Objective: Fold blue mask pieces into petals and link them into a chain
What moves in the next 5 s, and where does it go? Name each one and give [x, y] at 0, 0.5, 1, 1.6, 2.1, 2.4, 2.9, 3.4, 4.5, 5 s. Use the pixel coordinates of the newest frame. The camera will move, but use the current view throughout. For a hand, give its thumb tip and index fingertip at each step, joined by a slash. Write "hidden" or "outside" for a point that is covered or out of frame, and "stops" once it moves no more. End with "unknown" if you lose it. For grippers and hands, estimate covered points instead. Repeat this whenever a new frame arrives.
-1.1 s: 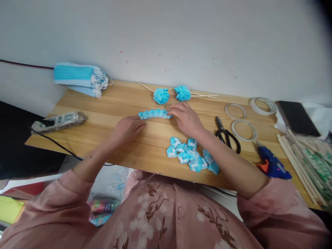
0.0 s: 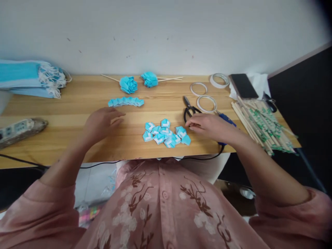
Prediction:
folded blue mask petal: [181, 131] [181, 131] [172, 113] [155, 97] [156, 103] [157, 103] [154, 102] [152, 101] [153, 101] [151, 98]
left hand: [123, 118]/[124, 116] [161, 129]/[165, 128] [170, 115]/[168, 118] [154, 99]/[152, 105] [157, 104]/[154, 108] [157, 105]/[153, 109] [155, 105]/[153, 107] [153, 103]/[152, 105] [156, 103]/[154, 106] [153, 101]/[149, 104]
right hand: [190, 126]/[186, 128] [186, 131]/[184, 132] [178, 112]/[173, 109] [156, 103]/[153, 93] [156, 103]/[154, 95] [158, 97]/[157, 92] [159, 100]/[158, 95] [158, 103]/[156, 104] [159, 103]/[157, 106] [163, 99]/[162, 103]

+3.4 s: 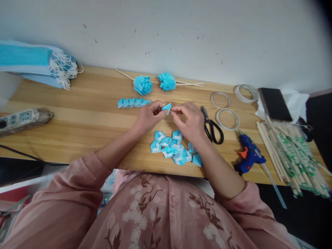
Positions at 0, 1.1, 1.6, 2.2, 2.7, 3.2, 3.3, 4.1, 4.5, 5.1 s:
folded blue mask petal: [167, 109] [168, 109] [166, 106] [168, 104] [172, 105] [173, 106] [173, 106] [171, 110] stops
left hand: [168, 111]/[166, 113] [171, 112]/[167, 114] [167, 108]/[163, 111] [166, 106]/[167, 111] [169, 107]/[166, 112] [170, 112]/[166, 116] [169, 112]/[165, 116] [171, 115]/[169, 118] stops
right hand: [173, 112]/[171, 113] [174, 112]/[171, 115] [180, 109]/[177, 113] [182, 190]/[178, 200] [184, 118]/[181, 113] [178, 110]/[177, 111] [180, 110]/[178, 110] [175, 114]/[172, 115] stops

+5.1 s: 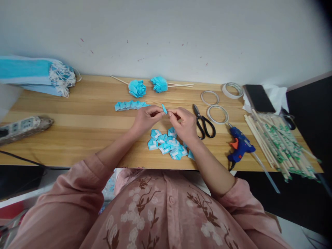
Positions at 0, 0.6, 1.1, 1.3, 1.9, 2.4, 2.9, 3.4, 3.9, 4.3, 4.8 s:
right hand: [170, 113]/[166, 115] [172, 112]/[167, 115] [168, 112]/[170, 101] [166, 114]/[168, 103] [168, 113]/[168, 102] [174, 111]/[171, 109] [168, 114]/[166, 114] stops

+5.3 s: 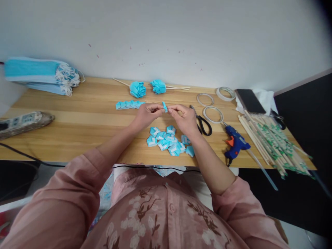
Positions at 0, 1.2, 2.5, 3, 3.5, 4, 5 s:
folded blue mask petal: [165, 107] [165, 109] [167, 106] [178, 117] [167, 122] [160, 104] [155, 104]
left hand: [165, 111]/[163, 115] [165, 111]/[163, 115] [164, 111]/[160, 113] [172, 121]/[168, 123] [156, 125]/[156, 129] [140, 113]/[143, 113] [148, 116]/[148, 111]
right hand: [169, 109]/[165, 110] [169, 110]/[165, 113] [185, 180]/[180, 187] [191, 119]/[184, 117] [173, 123]/[173, 126] [164, 107]/[165, 110] [158, 106]/[162, 108]

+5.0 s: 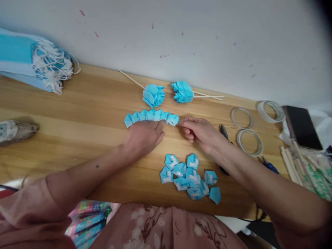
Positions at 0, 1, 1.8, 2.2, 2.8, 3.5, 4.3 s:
left hand: [161, 132]/[161, 122] [161, 133]/[162, 125] [161, 133]/[162, 128] [161, 132]/[163, 129] [161, 132]/[164, 127] stops
right hand: [178, 124]/[184, 127] [175, 123]/[182, 129] [174, 125]/[178, 130] [186, 118]/[173, 116] [176, 114]/[167, 118] [177, 114]/[168, 119] [173, 109]/[163, 114]

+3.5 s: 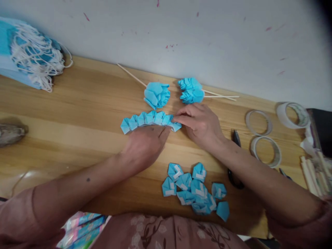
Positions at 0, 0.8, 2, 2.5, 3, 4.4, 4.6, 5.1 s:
chain of linked blue petals: [150, 118] [151, 116] [152, 116] [150, 119] [152, 122] [145, 121] [142, 120] [135, 118]
folded blue mask petal: [176, 124] [176, 124] [177, 122] [174, 122] [176, 127] [172, 125] [165, 124] hidden
left hand: [163, 137]/[166, 130] [162, 138]/[167, 129] [132, 125]/[129, 105] [132, 126]/[134, 111] [133, 130]/[138, 109] [128, 126]/[133, 109] [128, 127]/[132, 110] [126, 125]/[132, 108]
right hand: [183, 117]/[172, 122] [178, 111]/[167, 116] [174, 129]/[182, 104] [167, 126]/[167, 103] [165, 128]/[166, 104] [160, 130]/[152, 108] [152, 129]/[146, 109] [143, 124]/[133, 108]

